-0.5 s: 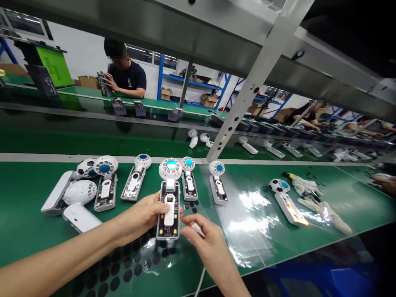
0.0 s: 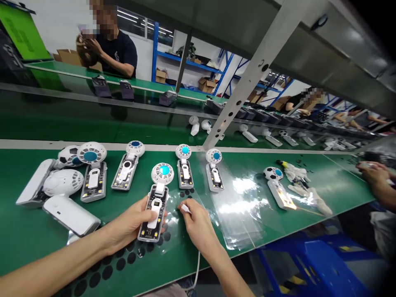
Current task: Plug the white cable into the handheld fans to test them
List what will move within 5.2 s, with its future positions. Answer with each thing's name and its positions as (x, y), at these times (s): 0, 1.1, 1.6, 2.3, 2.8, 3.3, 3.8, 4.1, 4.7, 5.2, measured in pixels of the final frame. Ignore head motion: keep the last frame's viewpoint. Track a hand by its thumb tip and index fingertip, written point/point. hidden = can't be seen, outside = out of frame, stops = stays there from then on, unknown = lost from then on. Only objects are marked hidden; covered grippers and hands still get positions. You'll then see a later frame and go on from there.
white charging cable: (186, 209) (173, 218) (175, 205) (166, 202) (161, 204) (160, 205) (158, 210) (167, 213) (183, 217) (170, 217)
white handheld fan: (157, 203) (162, 206) (164, 211) (166, 214) (168, 215) (168, 216) (167, 211) (166, 211) (160, 211) (158, 211)
left hand: (163, 212)/(164, 204) (161, 212)/(164, 203) (162, 216)/(164, 203) (159, 221)/(166, 202) (158, 222)/(167, 202) (159, 219)/(167, 201) (164, 207)/(166, 202) (163, 206)/(166, 199) (158, 204)/(161, 204) (159, 200)/(163, 209)
right hand: (186, 208)/(178, 211) (178, 223)/(172, 223) (172, 207)/(170, 207) (167, 204)/(161, 211) (170, 206)/(160, 212) (169, 207)/(160, 212) (167, 207)/(155, 213) (171, 221)/(154, 207) (171, 223)/(173, 219) (171, 214)/(173, 226)

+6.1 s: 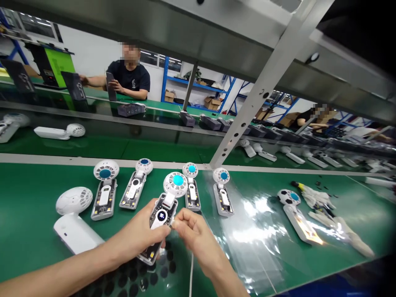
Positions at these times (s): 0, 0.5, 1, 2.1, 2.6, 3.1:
white charging cable: (173, 223) hidden hidden (166, 200) (189, 195) hidden
white handheld fan: (162, 216) (153, 143) (150, 140) stops
white handheld fan: (136, 184) (136, 184) (143, 185) (155, 197) (155, 183) hidden
left hand: (171, 228)/(169, 211) (160, 135)/(157, 133) (153, 183)/(142, 185) (159, 179)/(156, 194) (155, 166)/(155, 176) unknown

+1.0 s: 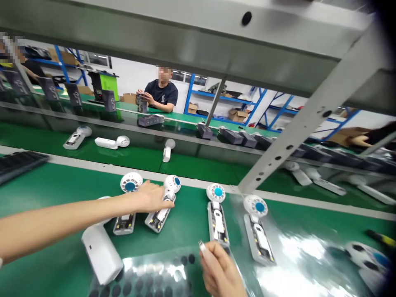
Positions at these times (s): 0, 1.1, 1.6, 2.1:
white charging cable: hidden (190, 232) (217, 229) hidden
white handheld fan: (163, 204) (177, 224) (177, 204) hidden
left hand: (174, 203)/(162, 203) (184, 204)/(178, 221) (179, 187)/(177, 196) unknown

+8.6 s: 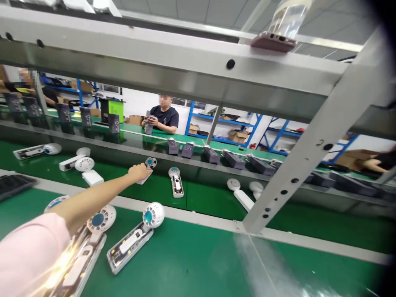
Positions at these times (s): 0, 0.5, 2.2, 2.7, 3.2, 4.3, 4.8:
white charging cable: hidden (214, 267) hidden hidden outside outside outside
soccer-ball pattern handheld fan: (147, 170) (174, 179) (166, 174) (164, 195) stops
white handheld fan: (88, 171) (88, 171) (88, 171) (132, 195) hidden outside outside
left hand: (152, 168)/(150, 166) (176, 181)/(177, 189) (172, 174)/(169, 171) (150, 184)/(148, 190) (151, 221)/(166, 219) outside outside

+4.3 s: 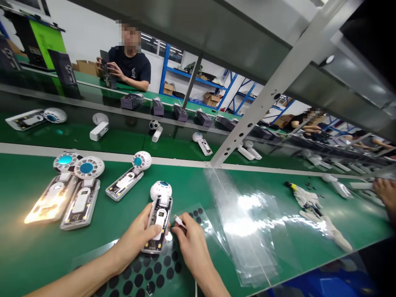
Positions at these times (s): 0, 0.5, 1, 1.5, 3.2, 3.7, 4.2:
white charging cable: (179, 221) (172, 215) (168, 217) (164, 219) hidden hidden (209, 194)
white handheld fan: (158, 217) (159, 220) (158, 219) (154, 217) (184, 131) (199, 129) (199, 129)
white handheld fan: (100, 126) (100, 126) (100, 126) (100, 126) (100, 126) (157, 133) (199, 128)
left hand: (167, 221)/(165, 212) (168, 235)/(170, 211) (163, 238)/(170, 216) (168, 218)/(169, 210) (182, 136)/(179, 137) (156, 136)/(154, 137) (172, 134)/(177, 141)
right hand: (181, 225)/(178, 230) (172, 217)/(167, 224) (172, 219)/(166, 226) (172, 218)/(160, 225) unknown

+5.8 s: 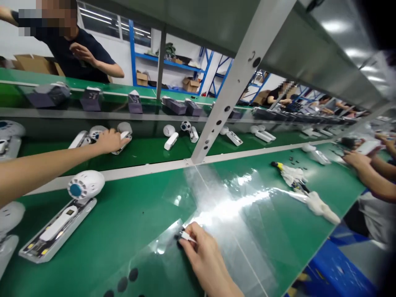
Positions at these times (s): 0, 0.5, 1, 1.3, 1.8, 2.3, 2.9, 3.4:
white charging cable: (186, 236) (171, 235) (181, 231) (169, 225) (150, 233) (143, 231) (146, 248) (156, 240)
white handheld fan: (87, 137) (99, 141) (122, 173) (152, 214) (151, 218) (149, 221) (150, 217) (144, 218)
left hand: (129, 137)/(126, 133) (103, 142)/(98, 146) unknown
right hand: (185, 236)/(186, 241) (176, 242)/(170, 240) (174, 236)/(176, 242) (161, 226)/(161, 233) (153, 235)/(143, 259) (152, 233)/(142, 253) (156, 244)/(125, 242) (159, 236)/(159, 255)

